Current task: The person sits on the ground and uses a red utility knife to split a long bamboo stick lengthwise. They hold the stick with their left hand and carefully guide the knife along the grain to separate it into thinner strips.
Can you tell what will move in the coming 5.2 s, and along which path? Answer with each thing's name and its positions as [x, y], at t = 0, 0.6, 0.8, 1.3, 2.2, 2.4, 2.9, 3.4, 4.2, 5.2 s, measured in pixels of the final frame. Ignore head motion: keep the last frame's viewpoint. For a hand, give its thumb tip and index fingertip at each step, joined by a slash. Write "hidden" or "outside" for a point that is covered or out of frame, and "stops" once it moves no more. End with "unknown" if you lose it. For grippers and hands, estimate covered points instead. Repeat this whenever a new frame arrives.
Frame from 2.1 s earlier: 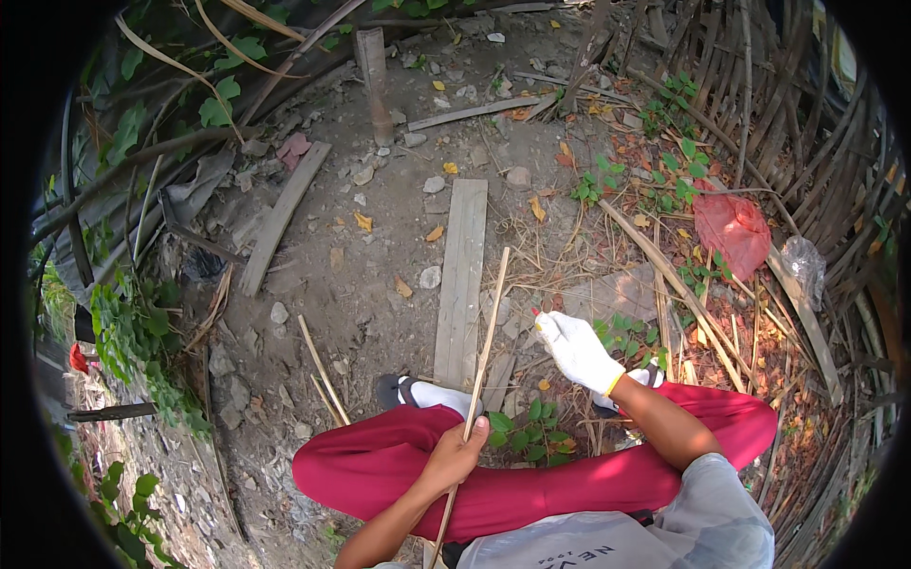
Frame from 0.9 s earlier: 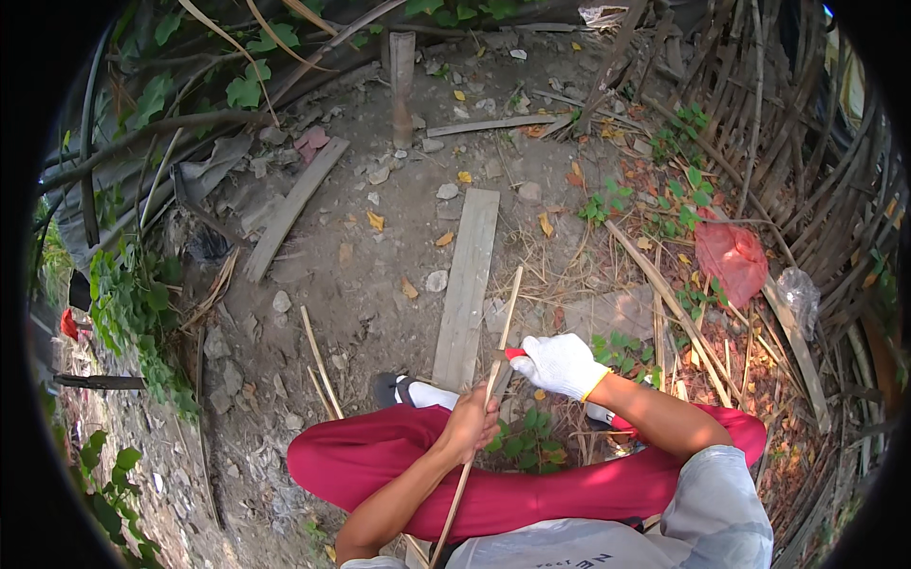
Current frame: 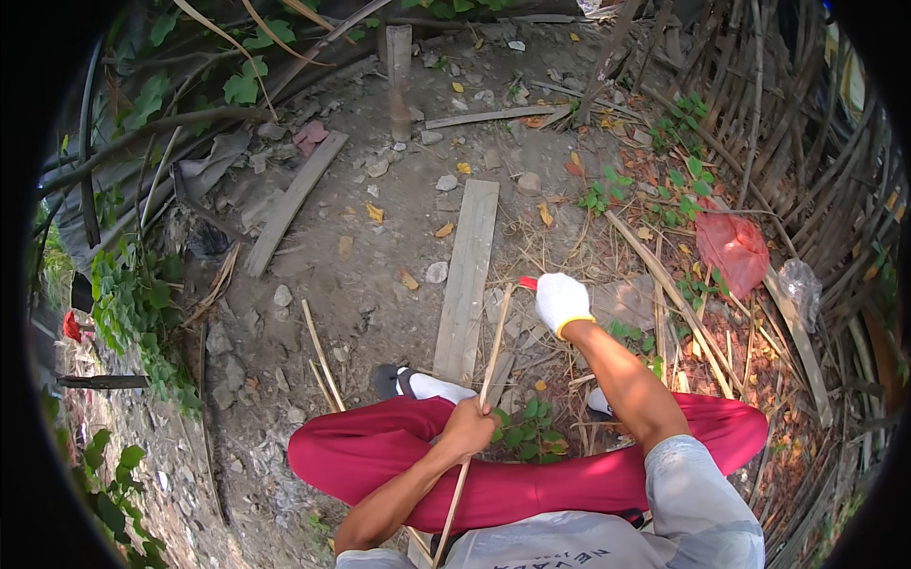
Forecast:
long bamboo stick: [481, 405] [472, 383] [472, 380] [476, 386] [499, 397] [489, 390] [469, 392] [474, 381] [469, 388] [442, 366]
red utility knife: [528, 283] [508, 333] [508, 331] [509, 326] [576, 288] [560, 301] [502, 341] [569, 270] [504, 332] [516, 352]
left hand: [491, 416]/[483, 415] [495, 368]/[488, 391] [477, 365]/[485, 381] [482, 375]/[489, 390] [495, 379]/[504, 402] [485, 371]/[498, 392] [466, 365]/[477, 386] [467, 359]/[477, 384] [467, 358]/[476, 384] [473, 383]/[468, 360]
right hand: [539, 301]/[542, 302] [528, 338]/[531, 335] [529, 335]/[531, 332] [531, 322]/[534, 321] [566, 303]/[574, 299] [554, 314]/[562, 311] [518, 338]/[521, 337] [571, 286]/[573, 285] [521, 334]/[524, 331] [536, 342]/[538, 335]

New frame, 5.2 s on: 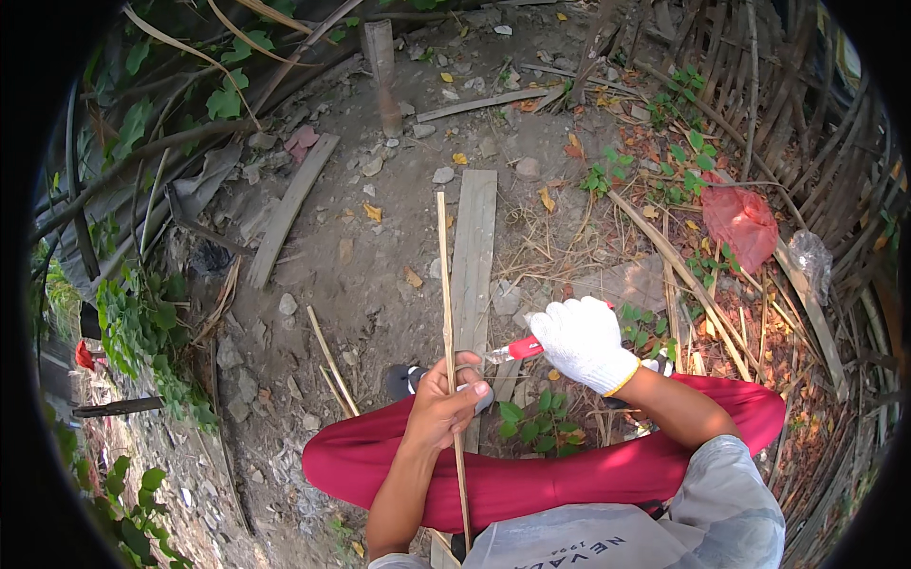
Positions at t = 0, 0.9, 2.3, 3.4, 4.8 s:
long bamboo stick: [450, 367] [460, 373] [461, 375] [459, 374] [466, 380]
red utility knife: [525, 347] [521, 359] [525, 360] [539, 313] [492, 316]
left hand: [482, 383]/[476, 359] [491, 383]/[481, 348] [491, 382]/[480, 348] [484, 370]/[476, 355] [481, 368]/[471, 382]
right hand: [546, 335]/[547, 328] [540, 348]/[542, 343] [545, 350]/[544, 343] [536, 322]/[553, 314] [517, 309]/[521, 308]

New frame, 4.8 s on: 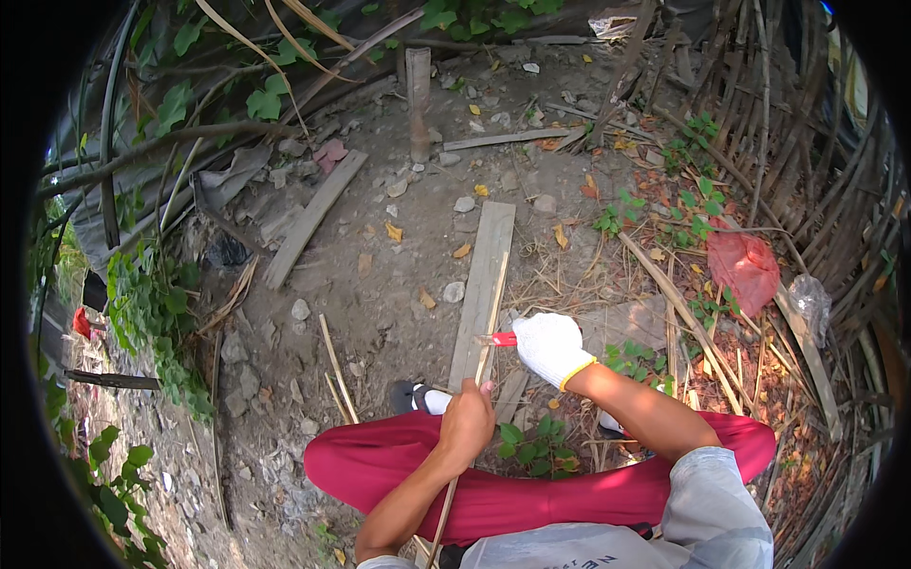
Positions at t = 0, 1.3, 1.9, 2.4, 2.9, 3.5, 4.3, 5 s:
red utility knife: [504, 339] [523, 351] [509, 354] [569, 296] [509, 356] [562, 314] [494, 345] [565, 282]
left hand: [490, 384]/[479, 398] [477, 370]/[486, 404] [511, 413]/[491, 402] [509, 408]/[490, 401] [494, 400]/[486, 399] [491, 408]/[489, 409] [487, 405]/[478, 401] [482, 408]/[479, 418]
right hand: [528, 333]/[531, 333] [529, 356]/[537, 351] [527, 352]/[529, 352] [573, 311]/[573, 310] [527, 361]/[528, 358] [562, 328]/[566, 326] [514, 339]/[517, 340] [574, 295]/[578, 293]

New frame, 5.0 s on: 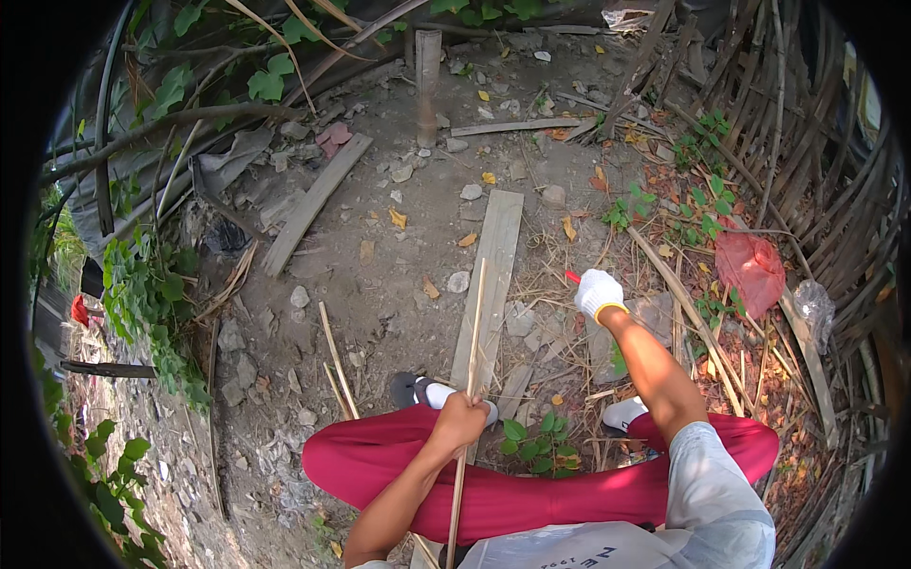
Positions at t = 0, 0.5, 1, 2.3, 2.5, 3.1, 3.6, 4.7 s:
long bamboo stick: [468, 398] [488, 401] [487, 411] [482, 411] [481, 412] [485, 415] [499, 418] [486, 421]
red utility knife: [574, 277] [516, 354] [522, 308] [576, 303] [534, 349] [517, 345] [580, 299] [526, 322]
left hand: [487, 406]/[483, 416] [500, 401]/[493, 401] [503, 415]/[494, 414] [490, 429]/[482, 436] [493, 419]/[487, 427] [499, 413]/[485, 406] [504, 433]/[499, 434] [498, 418]/[491, 420]
right hand: [583, 291]/[586, 290] [535, 359]/[534, 358] [549, 308]/[552, 310] [579, 321]/[580, 317] [545, 359]/[544, 355] [530, 350]/[533, 351] [584, 311]/[588, 311] [539, 322]/[545, 324]

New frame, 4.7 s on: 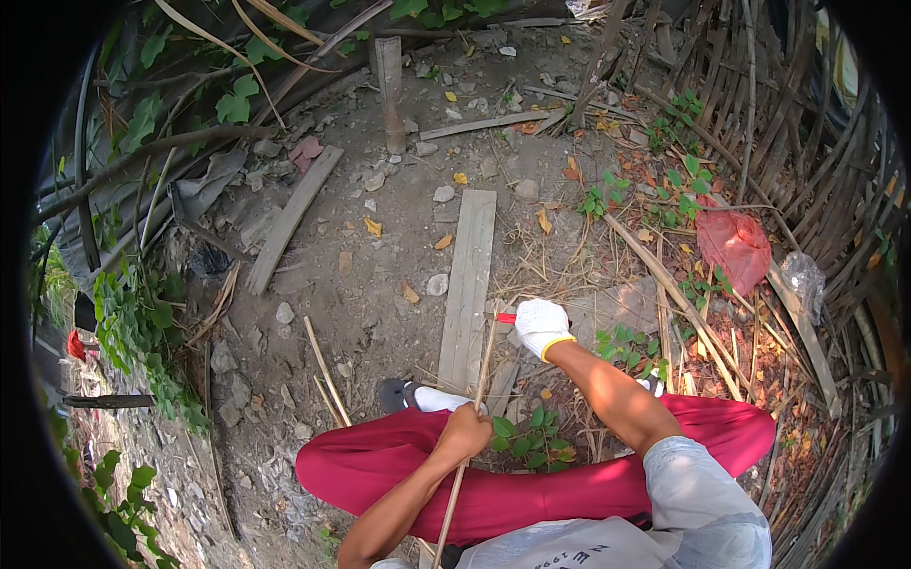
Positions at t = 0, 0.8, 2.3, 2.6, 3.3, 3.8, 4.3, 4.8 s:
long bamboo stick: [474, 420] [465, 409] [465, 410] [469, 407] [471, 405] [470, 412] [474, 428] [449, 422]
red utility knife: [507, 319] [555, 364] [524, 339] [521, 330] [514, 337] [498, 360] [515, 299] [596, 327]
left hand: [485, 416]/[479, 419] [487, 428]/[471, 423] [490, 425]/[470, 422] [494, 424]/[473, 422] [466, 401]/[482, 418] [471, 403]/[477, 421] [467, 441]/[475, 461] [448, 422]/[456, 439]
right hand: [520, 317]/[526, 318] [558, 379]/[574, 368] [520, 350]/[531, 350] [499, 330]/[510, 358] [486, 367]/[507, 349] [510, 363]/[518, 363] [528, 309]/[532, 312] [574, 342]/[574, 333]

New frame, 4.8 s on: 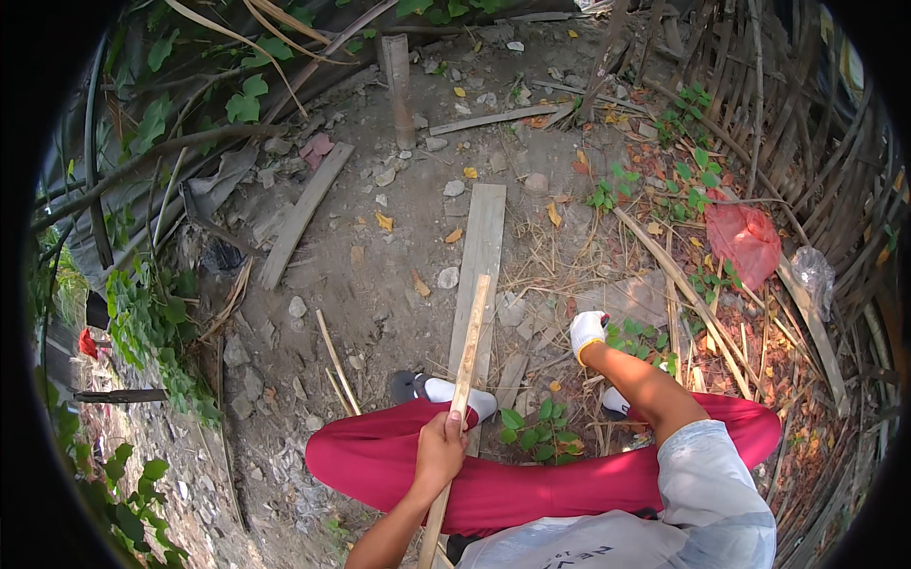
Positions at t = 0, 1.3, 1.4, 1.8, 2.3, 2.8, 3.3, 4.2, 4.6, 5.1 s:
long bamboo stick: [457, 413] [476, 411] [475, 409] [463, 404] [471, 394] [478, 399] [493, 426] [480, 397] [509, 429] [463, 394]
red utility knife: [605, 320] [512, 299] [502, 295] [548, 307] [496, 354] [504, 357] [544, 309] [509, 355] [573, 286] [541, 330]
left hand: [456, 413]/[463, 430] [475, 401]/[482, 416] [474, 398]/[482, 413] [457, 399]/[460, 418] [465, 387]/[473, 414] [504, 414]/[482, 428] [496, 454]/[490, 453] [488, 418]/[483, 417] [503, 462]/[499, 460] [488, 395]/[473, 431]
right hand: [583, 335]/[583, 325] [526, 298]/[531, 300] [527, 293]/[531, 294] [546, 327]/[555, 323] [513, 360]/[517, 356] [522, 361]/[524, 360] [559, 314]/[563, 315] [527, 358]/[530, 357] [584, 293]/[589, 294] [535, 350]/[546, 341]

